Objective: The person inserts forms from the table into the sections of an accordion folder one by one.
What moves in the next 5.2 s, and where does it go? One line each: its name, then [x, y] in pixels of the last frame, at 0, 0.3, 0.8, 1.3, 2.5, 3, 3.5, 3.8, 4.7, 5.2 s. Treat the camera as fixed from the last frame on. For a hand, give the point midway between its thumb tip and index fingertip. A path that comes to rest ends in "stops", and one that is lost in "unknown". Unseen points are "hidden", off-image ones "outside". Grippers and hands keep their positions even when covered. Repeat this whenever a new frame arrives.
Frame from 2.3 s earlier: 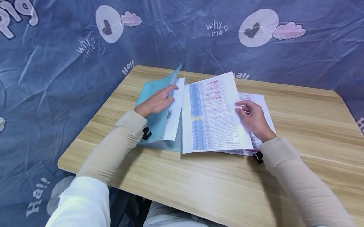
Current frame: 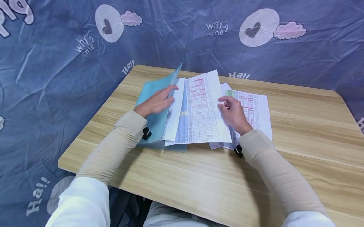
printed form with blue column and yellow patch: [196, 110] [196, 109] [195, 109] [192, 108] [186, 111] [186, 112] [186, 113] [186, 113] [184, 113] [183, 113]
right hand: [223, 102] [223, 101] [222, 101] [219, 100] [208, 105] [203, 106] [199, 109] [197, 110] [191, 111] [187, 110]

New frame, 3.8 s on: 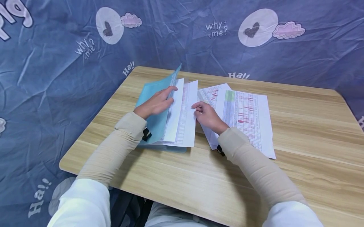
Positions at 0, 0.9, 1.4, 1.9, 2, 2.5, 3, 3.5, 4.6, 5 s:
printed form with blue column and yellow patch: [187, 113] [184, 114] [183, 113] [182, 113] [182, 113] [181, 113] [179, 116] [178, 117] hidden hidden
right hand: [197, 110] [191, 111] [187, 110] [188, 105] [188, 104] [187, 106] [186, 106] [185, 106] [190, 105] [197, 107]

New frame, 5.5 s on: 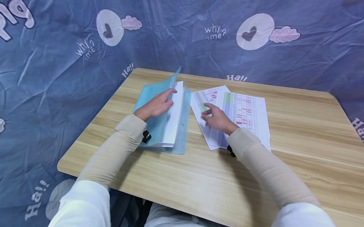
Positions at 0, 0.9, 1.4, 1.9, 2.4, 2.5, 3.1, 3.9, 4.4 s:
right hand: [207, 109] [226, 110] [235, 112] [248, 115] [259, 117] [260, 117] [272, 122] [275, 124] [276, 121]

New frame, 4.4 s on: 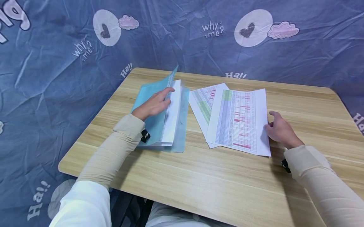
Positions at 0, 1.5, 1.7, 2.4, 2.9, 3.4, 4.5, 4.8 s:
printed form with purple column and green corner: [239, 119] [241, 116] [241, 115] [234, 119] [230, 124] [225, 126] [217, 125] [214, 123]
right hand: [275, 118] [275, 115] [276, 113] [266, 114] [261, 116] [256, 117] [243, 115] [240, 114]

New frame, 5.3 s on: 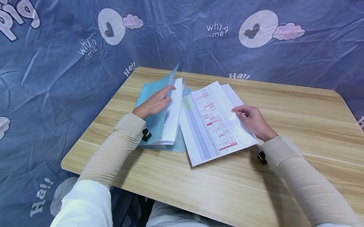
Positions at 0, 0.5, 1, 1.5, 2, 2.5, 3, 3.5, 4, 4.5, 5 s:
printed form with purple column and green corner: [214, 120] [210, 118] [205, 116] [200, 115] [197, 113] [195, 113] [195, 114] [191, 113] [186, 114] stops
right hand: [240, 111] [236, 110] [230, 108] [225, 107] [223, 107] [223, 107] [222, 108] [217, 107] [210, 108] [206, 109] [201, 110]

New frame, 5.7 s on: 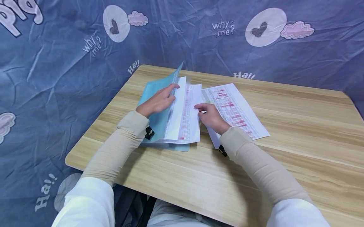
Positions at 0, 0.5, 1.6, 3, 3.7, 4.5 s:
printed form with purple column and green corner: [188, 114] [188, 114] [187, 114] [183, 116] [181, 118] hidden
right hand: [200, 110] [198, 111] [195, 108] [185, 108] [183, 109] [192, 108]

